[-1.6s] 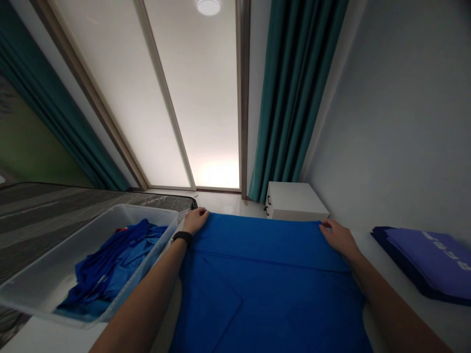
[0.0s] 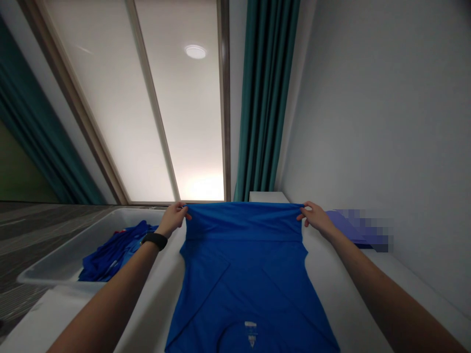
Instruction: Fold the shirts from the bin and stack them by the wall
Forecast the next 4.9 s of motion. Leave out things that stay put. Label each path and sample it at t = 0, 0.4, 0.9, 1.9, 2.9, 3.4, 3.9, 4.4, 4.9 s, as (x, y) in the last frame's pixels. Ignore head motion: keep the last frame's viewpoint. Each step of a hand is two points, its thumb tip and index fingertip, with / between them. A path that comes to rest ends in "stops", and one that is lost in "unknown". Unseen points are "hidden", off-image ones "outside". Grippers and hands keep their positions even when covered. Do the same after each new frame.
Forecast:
blue marathon T-shirt: (247, 275) (250, 298) (247, 301) (246, 303) (250, 296) (249, 296) (254, 290) stops
left hand: (189, 208)/(188, 209) (177, 257)/(176, 258) (175, 275)/(173, 271) (176, 275)/(174, 273) (169, 274)/(173, 270) (178, 253)/(181, 248) (184, 239)/(188, 237) stops
right hand: (300, 209)/(300, 209) (317, 251)/(316, 252) (317, 273)/(316, 267) (298, 270)/(292, 267) (190, 266)/(188, 266) (210, 234)/(210, 237) (191, 259)/(189, 261) (180, 296)/(176, 294) (181, 295)/(178, 294)

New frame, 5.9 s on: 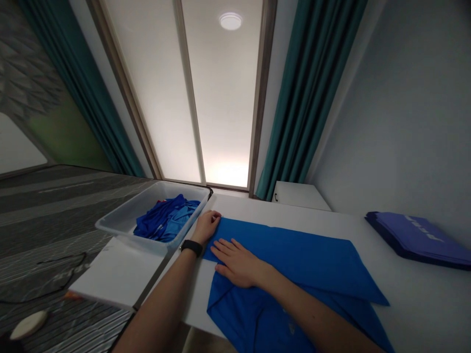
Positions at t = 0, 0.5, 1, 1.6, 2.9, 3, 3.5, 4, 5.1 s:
blue marathon T-shirt: (291, 279) (285, 278) (282, 278) (275, 263) (269, 266) (271, 266) (266, 260) (272, 259) (266, 259)
left hand: (217, 218)/(221, 217) (227, 225)/(229, 215) (244, 236)/(244, 222) unknown
right hand: (216, 263)/(211, 246) (265, 247)/(260, 232) (282, 247)/(277, 231) (282, 239)/(279, 225) (323, 233)/(314, 226) (335, 232)/(325, 226) (361, 233)/(349, 227) (361, 233)/(350, 227) (339, 229)/(333, 224)

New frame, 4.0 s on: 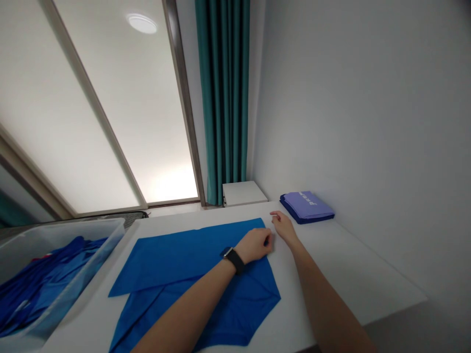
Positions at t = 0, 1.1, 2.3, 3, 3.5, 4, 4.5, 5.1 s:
blue marathon T-shirt: (200, 277) (200, 277) (210, 282) stops
left hand: (267, 244)/(270, 245) (247, 257)/(251, 255) (207, 245)/(207, 231) (170, 246)/(173, 234) (165, 245)/(169, 234) (153, 248)/(153, 235) (188, 256)/(188, 240) (163, 250)/(161, 238)
right hand: (275, 217)/(269, 215) (262, 219)/(259, 216) (232, 239)/(233, 226) (250, 228)/(253, 219) (251, 229)/(254, 219) (252, 227)/(255, 217) (224, 246)/(228, 231) (239, 238)/(241, 225)

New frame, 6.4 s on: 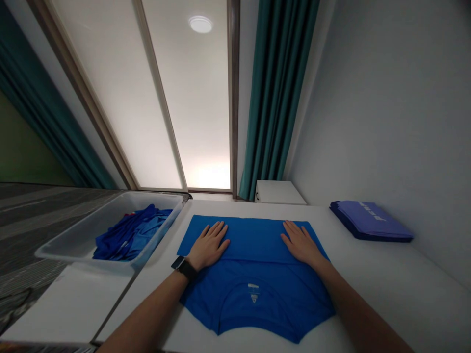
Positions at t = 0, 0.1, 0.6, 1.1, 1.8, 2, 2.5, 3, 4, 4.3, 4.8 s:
blue marathon T-shirt: (254, 269) (253, 268) (252, 268) (252, 269) (255, 262) (254, 251) (254, 221) (256, 246) stops
left hand: (229, 241)/(228, 227) (228, 241)/(228, 226) (211, 221)/(216, 217) (202, 220)/(202, 219) (197, 214)/(198, 215) (200, 206)/(202, 206) (195, 190)/(197, 190) (180, 259)/(185, 256) (194, 257)/(199, 244) (236, 244)/(237, 227) (240, 240)/(239, 225)
right hand: (282, 235)/(282, 223) (282, 234)/(282, 223) (288, 226)/(285, 218) (296, 224)/(296, 223) (305, 222)/(307, 223) (305, 213)/(304, 214) (318, 199)/(315, 200) (340, 271)/(330, 265) (332, 259)/(320, 251) (275, 243)/(274, 228) (269, 236)/(273, 224)

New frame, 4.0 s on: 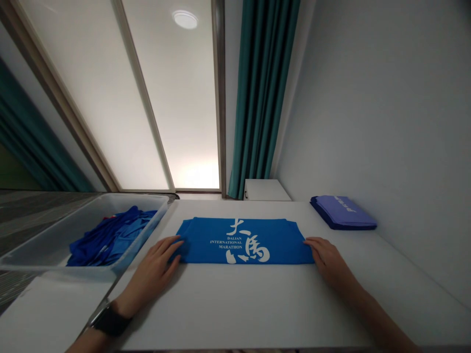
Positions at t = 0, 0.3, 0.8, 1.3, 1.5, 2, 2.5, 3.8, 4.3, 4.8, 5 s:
blue marathon T-shirt: (243, 241) (240, 241) (241, 240) (241, 239) (241, 239) (240, 240) (241, 241) (239, 211) (239, 218) (239, 230) (239, 236)
left hand: (181, 257)/(185, 244) (223, 241)/(224, 225) (227, 237)/(226, 223) (206, 229)/(203, 217) (205, 227)/(202, 217) (199, 227)/(199, 217) (199, 222)/(202, 218) (194, 214)/(197, 215) (191, 229)/(196, 229) (186, 244)/(190, 243) (185, 250)/(188, 250)
right hand: (310, 249)/(301, 243) (260, 237)/(260, 224) (255, 232)/(259, 220) (272, 226)/(276, 217) (273, 226)/(277, 217) (275, 226)/(277, 217) (276, 221)/(273, 219) (285, 213)/(280, 213) (287, 230)/(279, 228) (293, 246)/(285, 244) (295, 254)/(287, 250)

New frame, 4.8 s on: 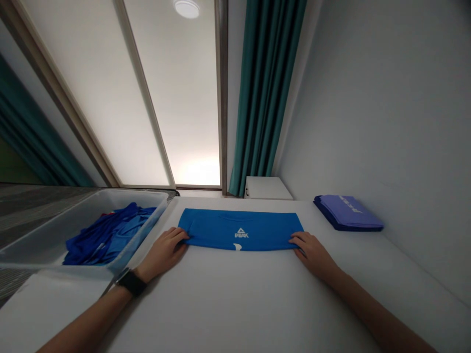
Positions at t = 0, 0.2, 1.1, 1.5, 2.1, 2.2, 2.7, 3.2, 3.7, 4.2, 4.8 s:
blue marathon T-shirt: (240, 229) (241, 235) (243, 237) (245, 249) (248, 249) (249, 249) (255, 251) stops
left hand: (185, 244)/(189, 243) (184, 250)/(187, 249) (223, 239)/(223, 224) (224, 254)/(225, 234) (205, 242)/(211, 230) (193, 237)/(200, 232) (182, 241)/(187, 242) (185, 246)/(186, 251) (190, 259)/(188, 257) (189, 259)/(193, 252) (187, 247)/(190, 245)
right hand: (296, 247)/(288, 245) (298, 255)/(290, 251) (255, 234)/(256, 221) (261, 247)/(262, 230) (262, 247)/(264, 231) (256, 244)/(257, 229) (200, 237)/(196, 233) (200, 232)/(199, 233) (202, 231)/(204, 230) (209, 229)/(209, 229) (222, 226)/(219, 219)

